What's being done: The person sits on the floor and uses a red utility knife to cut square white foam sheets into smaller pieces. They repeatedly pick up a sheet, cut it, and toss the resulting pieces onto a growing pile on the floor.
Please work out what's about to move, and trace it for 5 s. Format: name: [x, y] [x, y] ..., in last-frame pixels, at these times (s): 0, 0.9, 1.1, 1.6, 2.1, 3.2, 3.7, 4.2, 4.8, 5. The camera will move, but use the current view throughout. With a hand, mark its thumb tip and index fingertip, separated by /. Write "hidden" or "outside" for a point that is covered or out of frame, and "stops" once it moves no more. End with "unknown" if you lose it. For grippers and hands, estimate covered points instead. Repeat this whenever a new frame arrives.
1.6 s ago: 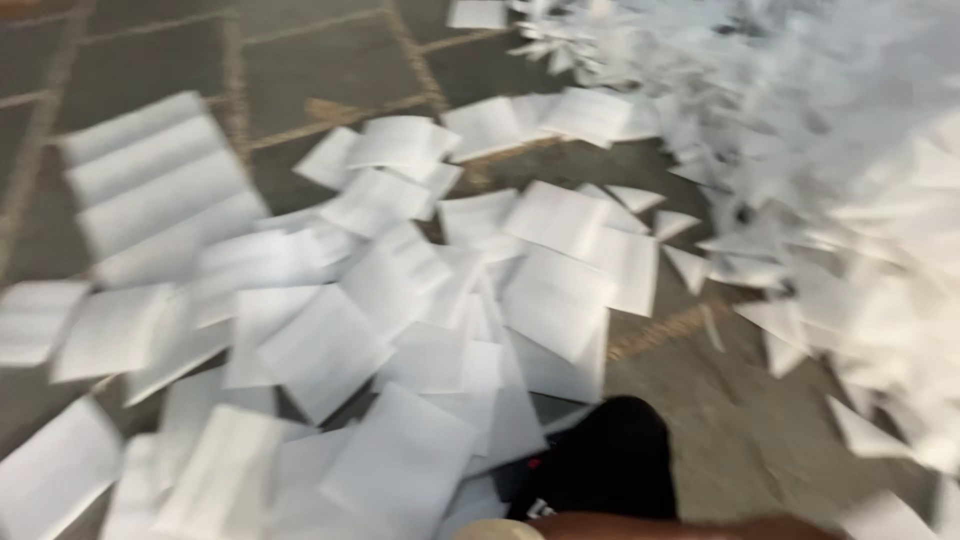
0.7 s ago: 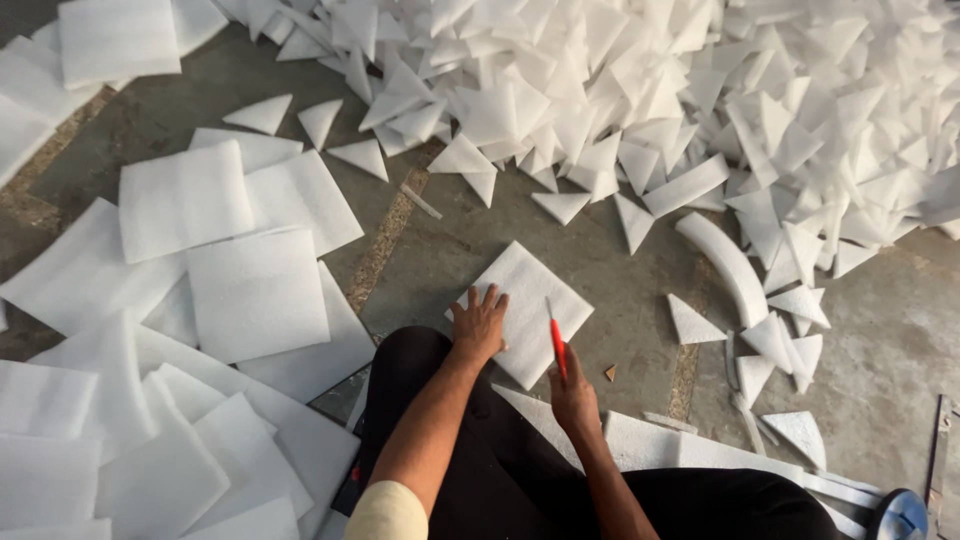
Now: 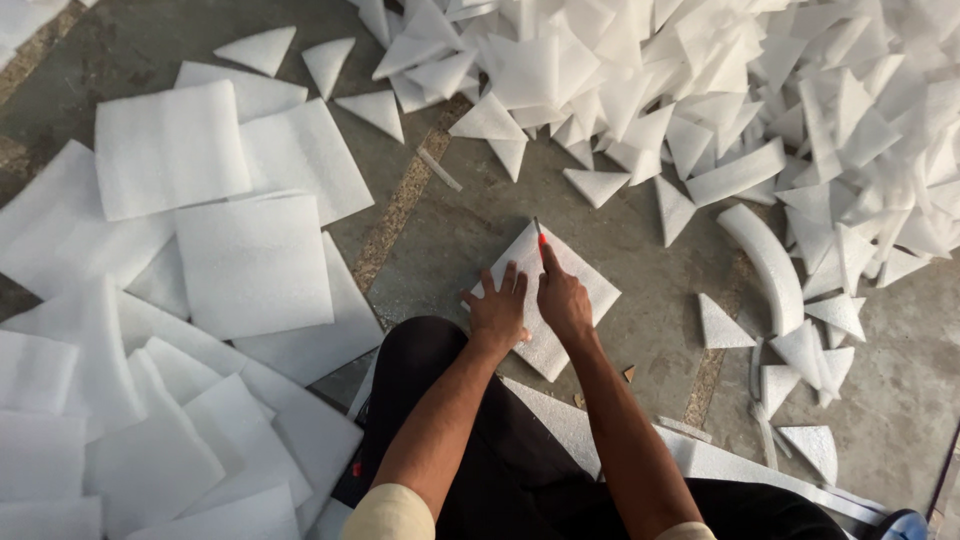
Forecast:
red utility knife: [543, 245] [570, 391] [560, 357] [554, 252] [557, 314] [556, 273] [560, 411] [563, 376] [559, 273] [559, 269]
square white foam sheet: [543, 300] [532, 276] [529, 283] [549, 305] stops
left hand: [527, 342]/[522, 272] [530, 343]/[525, 279] [524, 336]/[507, 271] [518, 318]/[526, 273] [521, 328]/[529, 274] [536, 340]/[529, 276] [534, 339]/[528, 280] [524, 322]/[532, 283] [531, 331]/[538, 277] [531, 331]/[536, 279]
right hand: [542, 277]/[548, 239] [573, 428]/[581, 382] [564, 396]/[574, 355] [556, 285]/[562, 250] [562, 335]/[560, 307] [556, 301]/[564, 268] [566, 448]/[568, 404] [568, 415]/[577, 374] [558, 302]/[567, 268] [556, 301]/[567, 267]

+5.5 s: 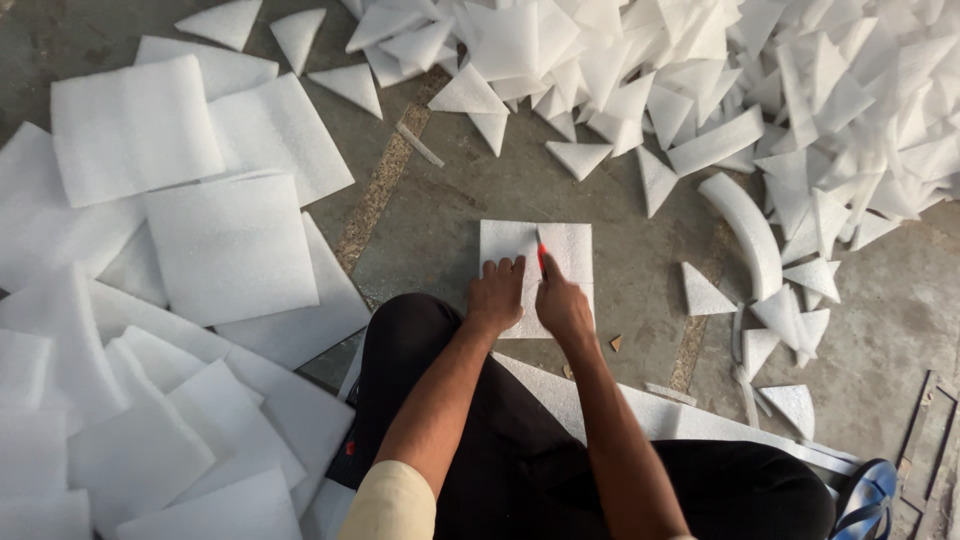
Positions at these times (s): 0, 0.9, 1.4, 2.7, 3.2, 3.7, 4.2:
red utility knife: [542, 256] [604, 317] [594, 310] [577, 318] [570, 321] [565, 343] [559, 368]
square white foam sheet: [537, 279] [542, 311] [560, 314] [542, 305] [530, 310] [586, 263] [525, 387]
left hand: [513, 307]/[518, 259] [503, 296]/[489, 265] [573, 326]/[548, 296] [548, 295]/[515, 273] [536, 299]/[514, 290] [581, 294]/[575, 264] [534, 373]/[529, 335]
right hand: [544, 281]/[548, 252] [589, 337]/[594, 335] [580, 327]/[572, 314] [555, 328]/[560, 320] [542, 314]/[535, 321] [506, 298]/[513, 295] [527, 387]/[550, 352]

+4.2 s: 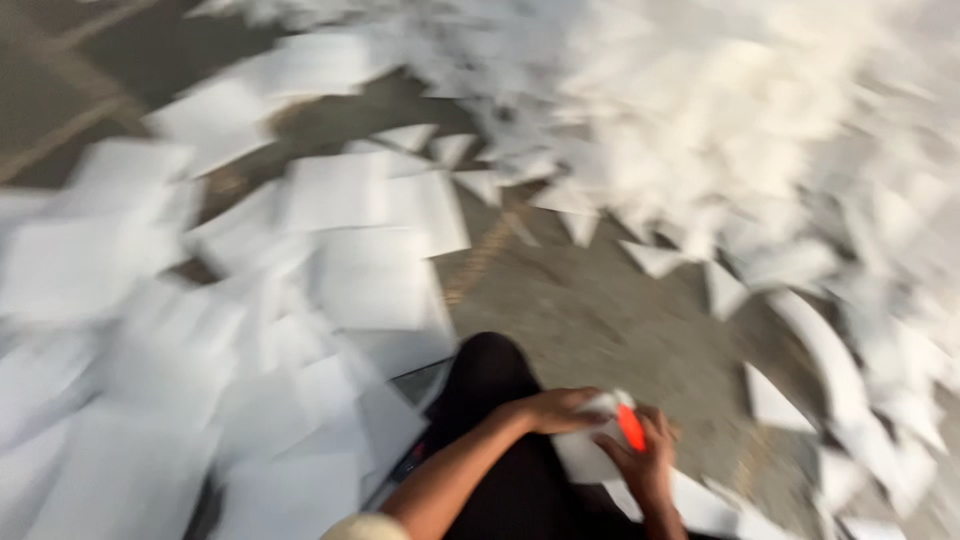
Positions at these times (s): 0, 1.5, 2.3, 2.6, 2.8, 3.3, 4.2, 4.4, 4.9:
red utility knife: [630, 428] [707, 434] [717, 414] [689, 409] [677, 403] [700, 406] [882, 491] [816, 442] [780, 434]
square white foam sheet: [595, 440] [659, 466] hidden hidden hidden hidden hidden hidden hidden
square white foam sheet: [370, 279] [370, 279] [370, 279] [403, 271] [396, 280] [581, 253] [657, 321] [660, 313] [720, 388]
left hand: [604, 420]/[604, 396] [656, 517]/[677, 420] [507, 289]/[486, 242] [457, 315]/[410, 273] [451, 322]/[411, 281] [485, 250]/[497, 216] [561, 303]/[553, 298] [573, 304]/[569, 297] [634, 361]/[625, 334]
right hand: [597, 440]/[623, 411] [700, 436]/[705, 422] [693, 411]/[690, 406] [664, 406]/[669, 403] [652, 407]/[663, 403] [676, 413]/[677, 406] [848, 460]/[847, 464] [777, 433]/[789, 430] [749, 430]/[745, 423]

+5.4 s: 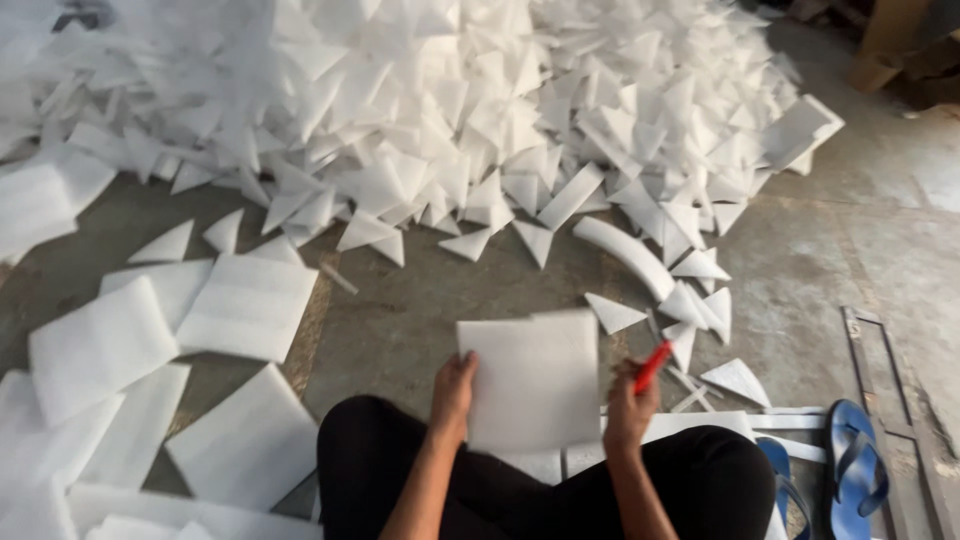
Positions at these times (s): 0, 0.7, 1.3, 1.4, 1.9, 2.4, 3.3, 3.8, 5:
red utility knife: [650, 369] [515, 382] [427, 299] [425, 296] [460, 352] [497, 425] [432, 300] [504, 438] [489, 394]
square white foam sheet: [530, 382] [434, 334] [434, 335] [432, 334] [434, 333] [437, 339] [438, 339] [440, 341] [451, 338]
left hand: [475, 356]/[485, 357] [434, 378]/[420, 335] [446, 383]/[423, 329] [446, 382]/[425, 329] [448, 379]/[427, 326] [460, 393]/[444, 341] [450, 380]/[428, 329] [453, 380]/[432, 331] [457, 377]/[438, 332]
right hand: [626, 373]/[624, 365] [519, 407]/[523, 377] [438, 326]/[433, 295] [435, 323]/[429, 290] [472, 377]/[465, 350] [509, 455]/[506, 414] [441, 319]/[437, 295] [517, 472]/[509, 429] [503, 422]/[492, 384]

